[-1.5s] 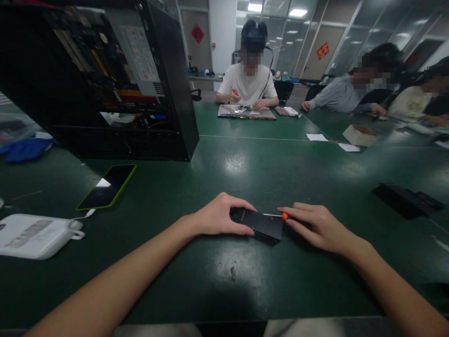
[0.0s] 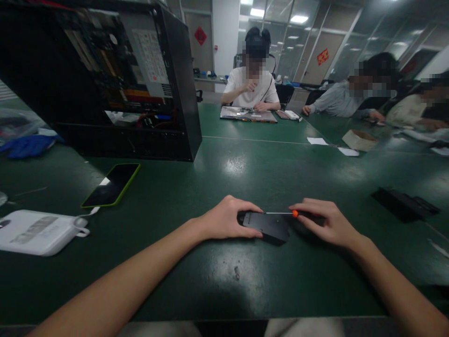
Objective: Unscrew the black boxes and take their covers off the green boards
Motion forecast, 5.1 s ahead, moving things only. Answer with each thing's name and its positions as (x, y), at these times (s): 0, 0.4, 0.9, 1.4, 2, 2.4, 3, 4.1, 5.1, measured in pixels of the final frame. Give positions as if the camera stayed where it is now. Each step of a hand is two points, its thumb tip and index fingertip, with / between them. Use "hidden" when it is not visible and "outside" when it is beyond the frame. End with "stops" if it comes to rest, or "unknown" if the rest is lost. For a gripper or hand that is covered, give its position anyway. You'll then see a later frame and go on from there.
orange-handled screwdriver: (295, 214) (291, 208) (283, 207) stops
black box with green circuit board: (265, 227) (266, 226) (262, 227) (262, 227) (327, 216) (448, 239) (434, 239) outside (442, 249)
flat black box cover: (265, 223) (266, 221) (247, 202) (245, 205) (245, 205) (246, 206) (254, 209) outside outside
left hand: (262, 239)/(264, 215) (264, 233)/(264, 212) (247, 196)/(247, 199) (241, 198)/(245, 198) (243, 200)/(245, 198) (243, 200)/(244, 201) (248, 200)/(250, 201) (274, 246)/(285, 234) (270, 241)/(279, 237)
right hand: (299, 218)/(289, 211) (296, 215)/(288, 207) (287, 213)/(281, 206) (286, 220)/(280, 207) (331, 230)/(334, 206) (438, 240)/outside (437, 244)/(448, 235) (446, 232)/(445, 221) (446, 238)/(443, 235)

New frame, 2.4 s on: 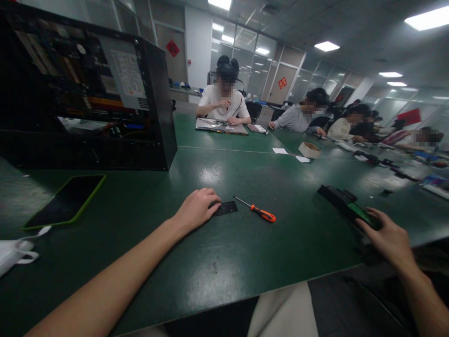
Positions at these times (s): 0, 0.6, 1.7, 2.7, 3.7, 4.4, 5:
black box with green circuit board: (362, 217) (356, 219) (362, 220) (358, 224) (356, 223) stops
flat black box cover: (222, 209) (229, 209) (364, 209) (359, 217) (356, 217) stops
left hand: (219, 205)/(221, 206) (224, 203)/(226, 204) (246, 237)/(254, 225) (243, 234)/(250, 230) (243, 236)/(249, 233) (244, 239)/(247, 236) (245, 239)/(245, 238)
right hand: (357, 218)/(364, 210) (357, 222)/(363, 215) (357, 211)/(358, 205) (360, 216)/(360, 215) (361, 218)/(358, 215) (365, 228)/(357, 217) (338, 195)/(346, 197)

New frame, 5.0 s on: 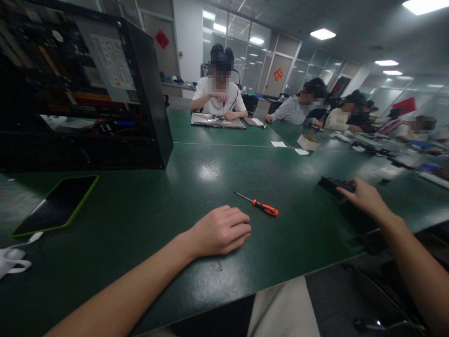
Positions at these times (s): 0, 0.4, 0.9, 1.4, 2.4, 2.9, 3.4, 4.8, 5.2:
orange-handled screwdriver: (255, 202) (255, 202) (255, 202) (255, 202) (261, 188) (248, 188) (241, 192) (247, 185) (251, 179)
black box with green circuit board: (334, 187) (333, 187) (272, 191) (237, 210) stops
flat black box cover: (335, 183) (334, 184) (273, 184) (237, 206) (236, 206) (236, 206) stops
left hand: (248, 235)/(249, 234) (243, 227)/(243, 226) (234, 209)/(234, 185) (234, 217)/(237, 201) (234, 216)/(237, 201) (234, 217)/(237, 201) (235, 218)/(236, 202) (236, 220)/(239, 202) (242, 216)/(243, 203)
right hand: (339, 187)/(347, 188) (333, 187)/(341, 186) (279, 195)/(279, 186) (243, 216)/(240, 203) (268, 186)/(267, 180) (252, 176)/(252, 171) (245, 191)/(238, 187) (249, 184)/(245, 186) (254, 177)/(249, 179)

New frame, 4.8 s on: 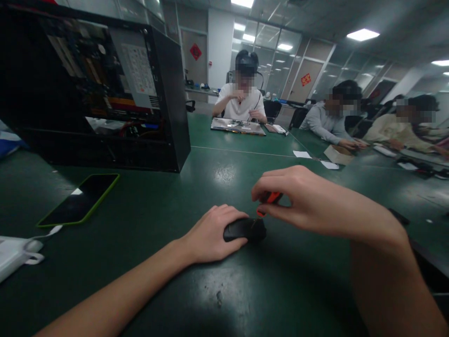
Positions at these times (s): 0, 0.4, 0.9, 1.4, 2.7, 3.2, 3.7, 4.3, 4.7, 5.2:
orange-handled screwdriver: (261, 212) (268, 203) (268, 203) (264, 203) (281, 203) (269, 213) (261, 218) (267, 214) (255, 215) (259, 211)
black box with green circuit board: (245, 231) (247, 232) (246, 232) (243, 236) (243, 239) (244, 240) (244, 240) (245, 234) (242, 228) (235, 226)
flat black box cover: (245, 227) (247, 228) (246, 229) (243, 231) (243, 235) (244, 236) (244, 237) (245, 230) (242, 224) (236, 222)
left hand: (245, 243)/(250, 221) (252, 240)/(254, 223) (252, 240)/(254, 222) (245, 245)/(249, 227) (250, 249)/(254, 228) (251, 251)/(254, 232) (252, 251)/(253, 232) (252, 243)/(252, 223) (249, 237)/(248, 217) (238, 235)/(242, 216)
right hand: (264, 209)/(259, 209) (270, 199)/(265, 200) (268, 201)/(253, 198) (263, 207)/(253, 197) (278, 186)/(284, 194) (265, 195)/(271, 203) (258, 201)/(264, 215) (264, 202)/(276, 217) (254, 203)/(265, 219) (258, 200)/(272, 215)

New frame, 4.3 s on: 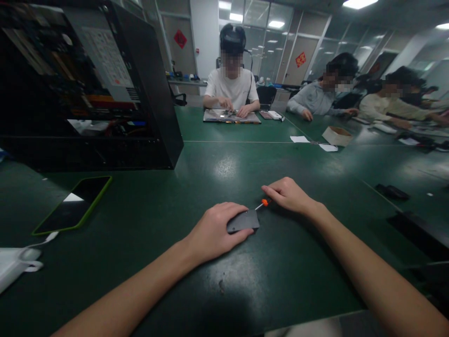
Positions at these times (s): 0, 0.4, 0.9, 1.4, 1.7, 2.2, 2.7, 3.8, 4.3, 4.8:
orange-handled screwdriver: (265, 202) (251, 203) (253, 199) (259, 198) (250, 202) (248, 202) (248, 202) (262, 201) (260, 202) (270, 195)
black box with green circuit board: (243, 224) (240, 218) (234, 217) (238, 219) (238, 219) (236, 218) (237, 218) (235, 208) stops
flat black box cover: (243, 220) (240, 214) (233, 212) (237, 215) (237, 214) (235, 213) (237, 214) (234, 203) stops
left hand: (251, 232)/(250, 212) (247, 226)/(246, 207) (236, 225)/(239, 207) (241, 228)/(243, 209) (239, 228)/(242, 204) (234, 227)/(235, 207) (236, 228)/(237, 205) (234, 213)/(231, 198) (232, 213)/(231, 195) (233, 210)/(231, 197)
right hand: (261, 191)/(275, 204) (251, 192)/(264, 207) (255, 189)/(270, 203) (259, 186)/(272, 201) (251, 190)/(265, 207) (248, 197)/(256, 211) (249, 195)/(261, 209) (262, 194)/(279, 205) (262, 199)/(271, 206) (272, 196)/(279, 200)

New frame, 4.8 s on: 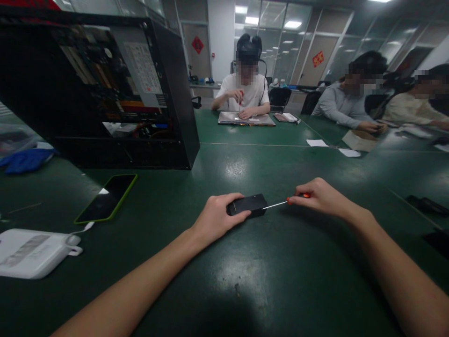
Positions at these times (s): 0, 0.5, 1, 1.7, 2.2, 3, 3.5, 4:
orange-handled screwdriver: (290, 200) (289, 200) (273, 208) (280, 192) (275, 200) (275, 213) stops
black box with green circuit board: (248, 208) (250, 209) (249, 208) (248, 209) (248, 209) (373, 183) (389, 193) (431, 219)
flat black box cover: (248, 203) (250, 205) (249, 204) (228, 187) (230, 194) (231, 195) (233, 192) (263, 221)
left hand: (249, 213)/(246, 199) (249, 215)/(247, 200) (251, 216)/(248, 199) (229, 182)/(230, 189) (227, 188)/(227, 192) (225, 193)/(225, 194) (229, 189)/(229, 190) (250, 215)/(256, 207)
right hand: (289, 201)/(296, 205) (287, 199)/(292, 204) (270, 211)/(282, 217) (281, 195)/(287, 198) (276, 202)/(282, 202) (368, 186)/(374, 176) (357, 184)/(359, 176) (266, 211)/(255, 230)

